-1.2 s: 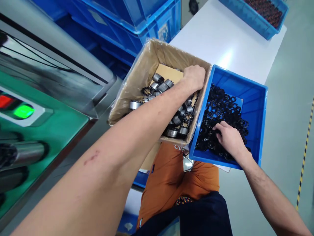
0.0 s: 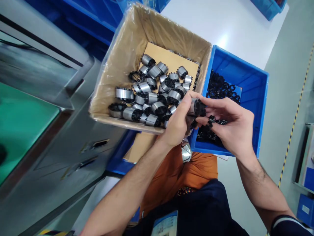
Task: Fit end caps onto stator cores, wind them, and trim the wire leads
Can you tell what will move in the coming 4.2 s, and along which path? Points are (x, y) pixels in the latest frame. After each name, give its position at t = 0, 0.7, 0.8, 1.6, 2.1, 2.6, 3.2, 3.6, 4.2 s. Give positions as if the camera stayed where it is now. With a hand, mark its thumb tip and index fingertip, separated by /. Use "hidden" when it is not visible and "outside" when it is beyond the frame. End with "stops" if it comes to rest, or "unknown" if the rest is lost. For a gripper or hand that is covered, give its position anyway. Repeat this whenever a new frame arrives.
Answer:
silver stator core: (193, 107) (195, 111) (195, 111) (192, 103) (197, 109) (197, 112) (183, 106) (167, 108) hidden
silver stator core: (189, 123) (191, 124) (192, 125) (188, 119) (191, 123) (191, 124) (178, 121) (183, 115) (190, 107)
black plastic end cap: (211, 121) (210, 126) (210, 127) (220, 106) (203, 110) (202, 112) (192, 106) hidden hidden
black plastic end cap: (200, 108) (200, 113) (200, 113) (194, 104) hidden hidden hidden hidden hidden
left hand: (193, 91)/(204, 104) (198, 96)/(209, 105) (197, 94)/(209, 105) (193, 89)/(201, 91) (195, 97)/(206, 103) (198, 99)/(207, 103) (203, 112)/(196, 99) (195, 104)/(188, 67) (198, 99)/(197, 94)
right hand: (196, 119)/(200, 101) (201, 120)/(195, 107) (201, 120)/(194, 109) (207, 115)/(218, 104) (211, 107)/(197, 100) (207, 107)/(199, 109) (220, 98)/(211, 90) (208, 127)/(205, 115) (212, 137)/(204, 131)

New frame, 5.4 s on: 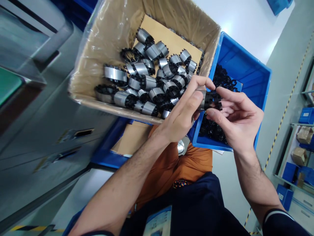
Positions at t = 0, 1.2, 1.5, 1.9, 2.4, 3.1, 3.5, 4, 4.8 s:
silver stator core: (195, 115) (201, 95) (204, 99) (203, 102) (200, 101) (204, 99) (232, 60) (195, 40) hidden
silver stator core: (202, 100) (199, 113) (197, 114) (195, 114) (192, 115) hidden hidden hidden hidden
black plastic end cap: (210, 100) (214, 99) (210, 100) (208, 102) (205, 102) (208, 99) (240, 62) hidden hidden
black plastic end cap: (218, 104) (213, 109) (209, 109) hidden hidden hidden hidden hidden hidden
left hand: (202, 90)/(213, 91) (214, 84)/(212, 97) (206, 84)/(215, 94) (206, 88)/(214, 97) (200, 79)/(215, 93) unknown
right hand: (204, 108)/(213, 91) (205, 117)/(217, 95) (204, 114)/(209, 91) (203, 115)/(209, 90) (196, 116)/(203, 91) (191, 112)/(202, 80) (221, 73)/(236, 47) (198, 45)/(192, 38) (197, 63)/(195, 64)

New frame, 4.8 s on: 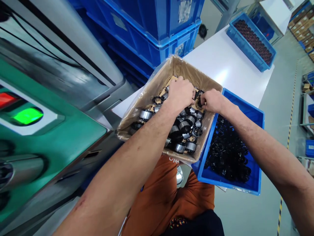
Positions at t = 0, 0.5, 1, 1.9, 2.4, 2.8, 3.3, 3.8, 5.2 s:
bunch of capped stator cores: (199, 99) (196, 98) (150, 130) hidden hidden hidden hidden hidden hidden
left hand: (192, 104)/(191, 100) (195, 160)/(196, 160) outside unknown
right hand: (205, 105)/(203, 105) (203, 103)/(195, 103) unknown

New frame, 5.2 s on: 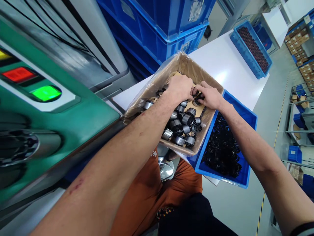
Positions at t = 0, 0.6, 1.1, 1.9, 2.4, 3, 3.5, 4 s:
bunch of capped stator cores: (197, 96) (97, 159) hidden hidden hidden hidden hidden hidden
left hand: (191, 99)/(189, 94) outside unknown

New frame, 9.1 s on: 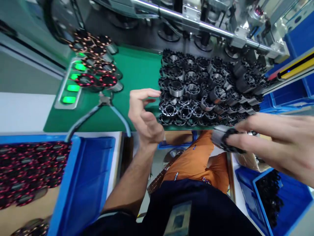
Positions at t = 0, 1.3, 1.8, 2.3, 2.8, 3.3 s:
capped stator core: hidden hidden (256, 125) (265, 134) stops
right hand: (252, 145)/(230, 146) (268, 147)/(265, 144) (250, 125)/(253, 121) (261, 132)/(263, 132) (258, 142)/(257, 135) (261, 140)/(261, 133)

